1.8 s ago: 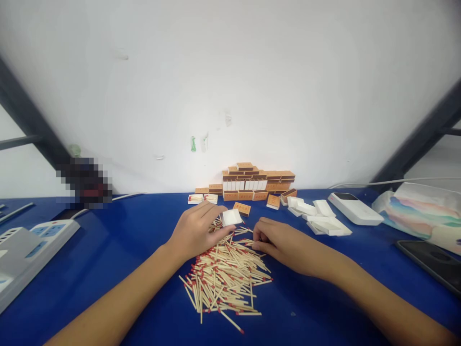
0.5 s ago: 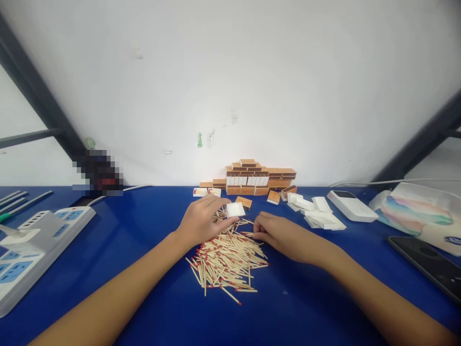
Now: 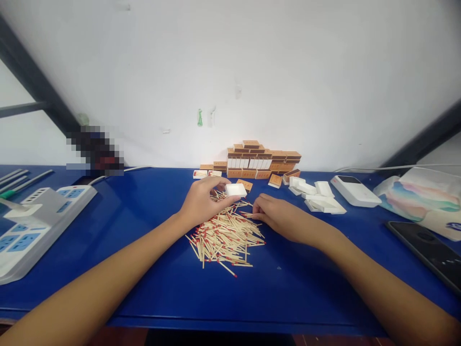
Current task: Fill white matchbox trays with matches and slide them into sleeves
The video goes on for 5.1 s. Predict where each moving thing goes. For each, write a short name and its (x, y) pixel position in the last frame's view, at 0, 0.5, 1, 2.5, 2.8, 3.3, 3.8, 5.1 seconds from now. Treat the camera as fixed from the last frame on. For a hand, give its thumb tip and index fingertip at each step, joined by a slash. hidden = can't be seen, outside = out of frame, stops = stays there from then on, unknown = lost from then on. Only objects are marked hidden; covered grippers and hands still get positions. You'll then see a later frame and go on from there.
white matchbox tray: (236, 190) (237, 195) (242, 200) (241, 193) (239, 186) (237, 188) (237, 190) (239, 194)
small bunch of red-tipped matches: (246, 215) (252, 201) (246, 200) (242, 196) (238, 189) (237, 191) (237, 193) (239, 196)
left hand: (238, 198)/(232, 185) (241, 203)/(234, 190) (246, 209)/(241, 193) (245, 204)/(239, 187) (241, 197)/(234, 183) (238, 197)/(233, 183) (239, 199)/(234, 185) (241, 201)/(235, 187)
right hand: (253, 213)/(258, 218) (260, 200)/(264, 204) (256, 199)/(259, 200) (253, 198)/(254, 201) (255, 197)/(250, 191) (251, 214)/(258, 214) (254, 206)/(258, 206) (251, 211)/(257, 211)

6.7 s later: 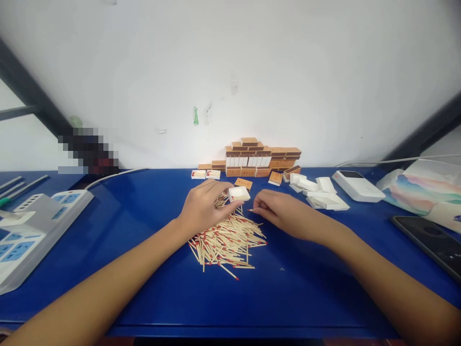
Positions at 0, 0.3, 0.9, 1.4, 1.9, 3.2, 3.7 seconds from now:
white matchbox tray: (239, 194) (240, 194) (239, 194) (240, 197) (240, 198) (241, 207) (241, 207)
left hand: (242, 202)/(235, 188) (242, 203)/(235, 188) (241, 203)/(236, 189) (242, 204)/(237, 190) (244, 206)/(238, 192) (247, 216)/(239, 201) (247, 215)/(240, 201)
right hand: (256, 209)/(259, 213) (257, 203)/(257, 207) (252, 212)/(255, 215) (251, 213)/(256, 217) (250, 214)/(260, 217) (253, 219)/(260, 220) (254, 220)/(261, 221)

